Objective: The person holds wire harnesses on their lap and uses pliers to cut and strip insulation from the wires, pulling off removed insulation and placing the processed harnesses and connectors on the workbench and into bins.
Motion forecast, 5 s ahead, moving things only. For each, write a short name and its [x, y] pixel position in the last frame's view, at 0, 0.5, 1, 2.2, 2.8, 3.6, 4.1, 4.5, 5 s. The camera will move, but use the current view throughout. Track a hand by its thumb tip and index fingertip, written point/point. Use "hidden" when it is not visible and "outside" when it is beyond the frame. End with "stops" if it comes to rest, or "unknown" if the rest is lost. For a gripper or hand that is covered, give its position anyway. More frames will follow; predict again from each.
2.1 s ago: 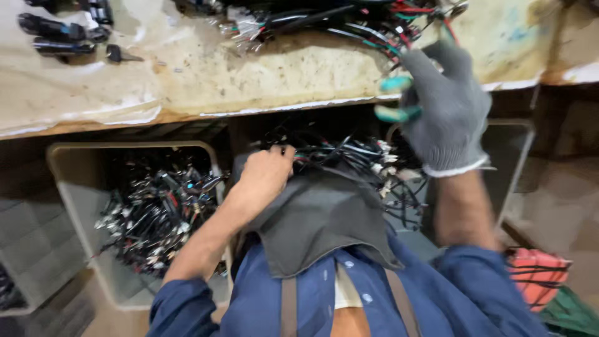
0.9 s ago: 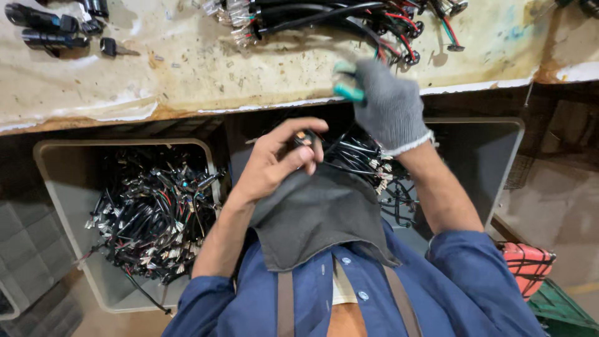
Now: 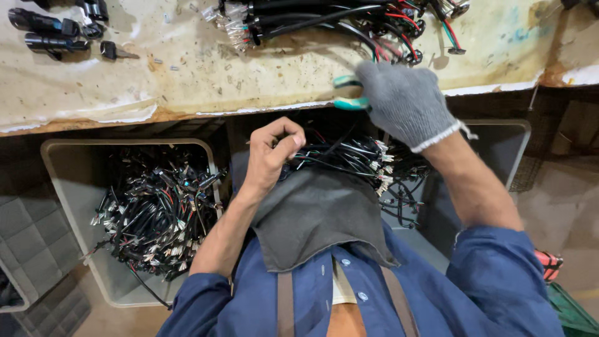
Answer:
teal-handled pliers: [351, 94] [322, 189] [439, 149] [342, 85] [364, 142] [332, 20] [387, 86] [461, 83] [371, 94]
black key switch barrel: [281, 142] [304, 149] [308, 158] hidden hidden hidden hidden hidden hidden
black wire harness: [328, 26] [314, 65] [308, 76] hidden hidden hidden hidden hidden hidden
black key switch barrel: hidden hidden hidden hidden [311, 152] [369, 204] hidden hidden hidden
black wire harness: hidden hidden hidden [325, 34] [291, 79] [347, 130] hidden hidden hidden
black wire harness: hidden hidden hidden hidden hidden hidden hidden [303, 41] [296, 51]
left hand: [301, 139]/[303, 141] [318, 149]/[323, 131] [316, 165]/[319, 148] unknown
right hand: [375, 99]/[370, 81] [330, 170]/[326, 159] [342, 138]/[340, 142] [359, 87]/[364, 73] [340, 147]/[344, 150] [320, 31]/[323, 18] [410, 54]/[405, 42] [426, 75]/[437, 56] [374, 98]/[382, 76]

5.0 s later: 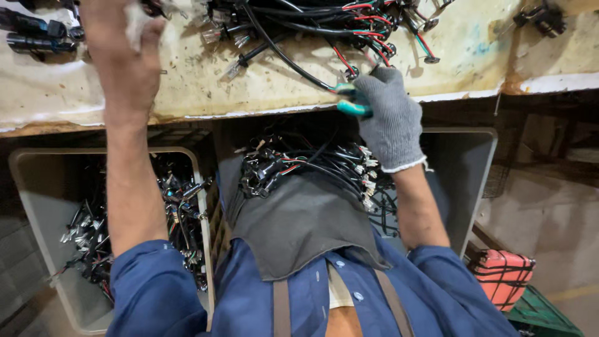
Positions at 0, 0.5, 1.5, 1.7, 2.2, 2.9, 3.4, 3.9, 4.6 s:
teal-handled pliers: [352, 99] [346, 125] [455, 157] [429, 158] [326, 78] [376, 101] [412, 133] [312, 99] [411, 76]
black key switch barrel: [152, 9] [299, 161] [291, 158] [296, 165] hidden hidden hidden hidden hidden
black wire harness: [281, 56] [289, 57] [245, 95] [257, 112] [318, 166] hidden hidden hidden hidden
black key switch barrel: hidden hidden hidden hidden hidden [273, 121] [293, 151] [295, 179] hidden
black wire harness: hidden hidden hidden hidden hidden [311, 69] [283, 80] [275, 92] hidden
black wire harness: hidden hidden hidden hidden hidden hidden [293, 52] [274, 54] [300, 48]
left hand: [161, 17]/outside [299, 161]/[303, 143] [302, 164]/[300, 141] [304, 175]/[304, 151] [275, 141]/[282, 122] [270, 126]/[272, 109] [303, 153]/[304, 138] [308, 194]/[313, 148] [91, 12]/outside
right hand: [356, 104]/[362, 82] [346, 113]/[351, 90] [354, 157]/[350, 151] [342, 162]/[338, 156] [341, 83]/[339, 70] [339, 110]/[342, 111] [341, 149]/[345, 132] [305, 98]/[320, 81] [392, 67]/[402, 48]

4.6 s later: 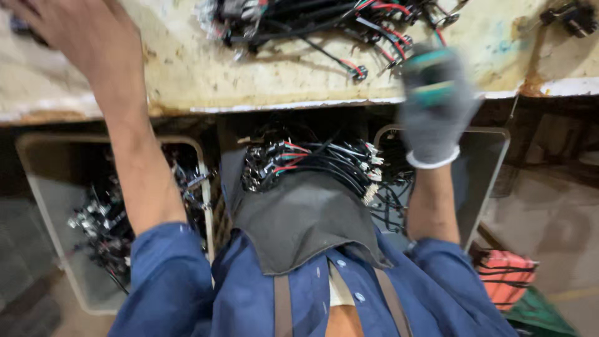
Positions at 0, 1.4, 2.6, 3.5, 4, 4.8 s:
teal-handled pliers: [429, 79] [428, 138] hidden [329, 81] [311, 174] [378, 107]
black wire harness: [314, 45] [298, 82] [327, 175] hidden hidden hidden
black key switch barrel: hidden hidden hidden [196, 125] [287, 146] hidden
black wire harness: hidden hidden hidden [269, 71] [253, 91] [259, 175]
left hand: [102, 0]/outside [311, 166]/[311, 139] [196, 88]/[176, 70] [219, 126]/[194, 103] [300, 151]/[306, 132] [302, 177]/[305, 149]
right hand: [409, 68]/[422, 49] [343, 132]/[347, 146] unknown

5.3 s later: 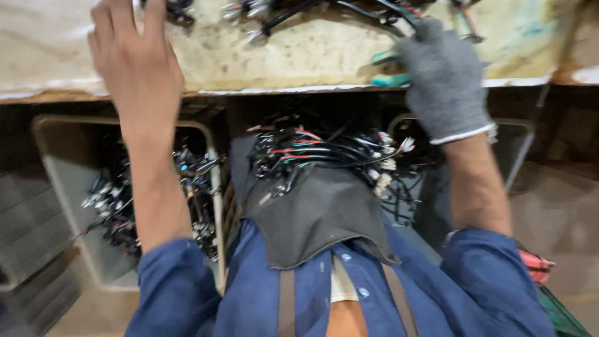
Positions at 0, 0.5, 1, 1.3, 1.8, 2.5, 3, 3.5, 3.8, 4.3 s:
teal-handled pliers: [389, 70] [364, 89] [347, 170] [483, 142] [392, 18] [417, 68] [399, 8] [349, 79] [408, 73] [348, 151]
black key switch barrel: [173, 11] [171, 54] [310, 136] [318, 150] [323, 181] [300, 164] hidden hidden hidden hidden
black wire harness: [360, 11] [350, 21] [288, 61] [287, 70] [305, 107] [283, 73] [345, 157] hidden hidden hidden
black key switch barrel: hidden hidden hidden hidden hidden hidden hidden hidden [321, 122] [309, 141]
black wire harness: hidden hidden hidden hidden hidden hidden hidden [294, 47] [319, 27] [267, 87]
left hand: [168, 48]/[169, 2] [211, 64]/[190, 40] [328, 140]/[333, 119] [325, 148]/[326, 128] [320, 190]/[330, 152] [318, 175]/[326, 129] [300, 144]/[301, 123] unknown
right hand: [420, 64]/[409, 54] [364, 88]/[377, 74] [338, 144]/[342, 143] [369, 130]/[375, 130] [362, 46]/[369, 55] [330, 75]/[336, 77] [430, 12]/outside [362, 84]/[372, 65] [370, 89]/[377, 62] [330, 132]/[330, 123]

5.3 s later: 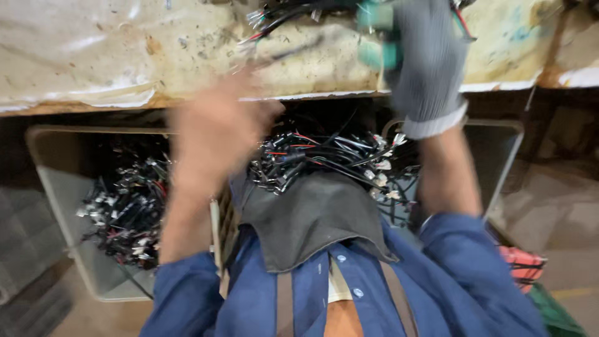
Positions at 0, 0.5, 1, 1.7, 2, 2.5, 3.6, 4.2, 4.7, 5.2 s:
teal-handled pliers: [378, 37] [368, 98] [367, 62] [325, 180] [418, 140] [494, 163] [414, 38] [362, 66] [352, 159] [494, 160]
black key switch barrel: hidden hidden hidden [308, 146] [314, 143] [314, 161] hidden hidden hidden hidden
black wire harness: hidden [325, 18] [317, 31] [247, 116] [270, 127] [273, 135] [334, 177] hidden hidden hidden
black key switch barrel: hidden hidden hidden hidden hidden hidden hidden [272, 108] [304, 142] [314, 159]
black wire harness: hidden hidden hidden [326, 49] [326, 49] [326, 49] [326, 49] [316, 21] [289, 68] [279, 80]
right hand: [385, 50]/[379, 27] [382, 81]/[380, 55] [388, 73]/[389, 56] [341, 158]/[334, 146] [354, 138]/[360, 119] [363, 146]/[369, 132] [381, 43]/[391, 27] [351, 75]/[360, 63] [335, 147]/[341, 133] [360, 151]/[370, 133]

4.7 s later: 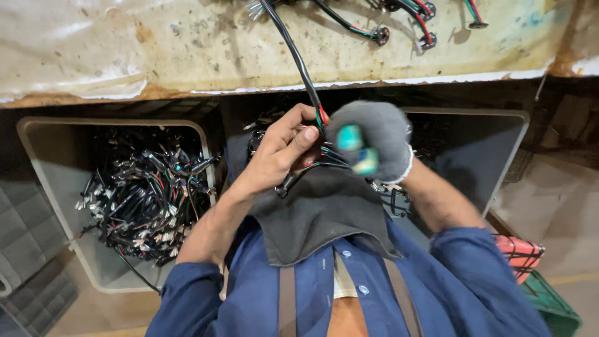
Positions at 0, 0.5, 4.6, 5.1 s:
teal-handled pliers: [358, 150] [507, 151] [369, 28] [369, 26]
black key switch barrel: [307, 133] [317, 150] hidden hidden
black wire harness: [295, 54] [284, 67] hidden hidden
left hand: [314, 131]/[325, 127] [313, 146]/[330, 141] outside unknown
right hand: [340, 138]/[346, 124] [365, 141]/[376, 123] [372, 11]/[379, 4] [368, 9]/[379, 3]

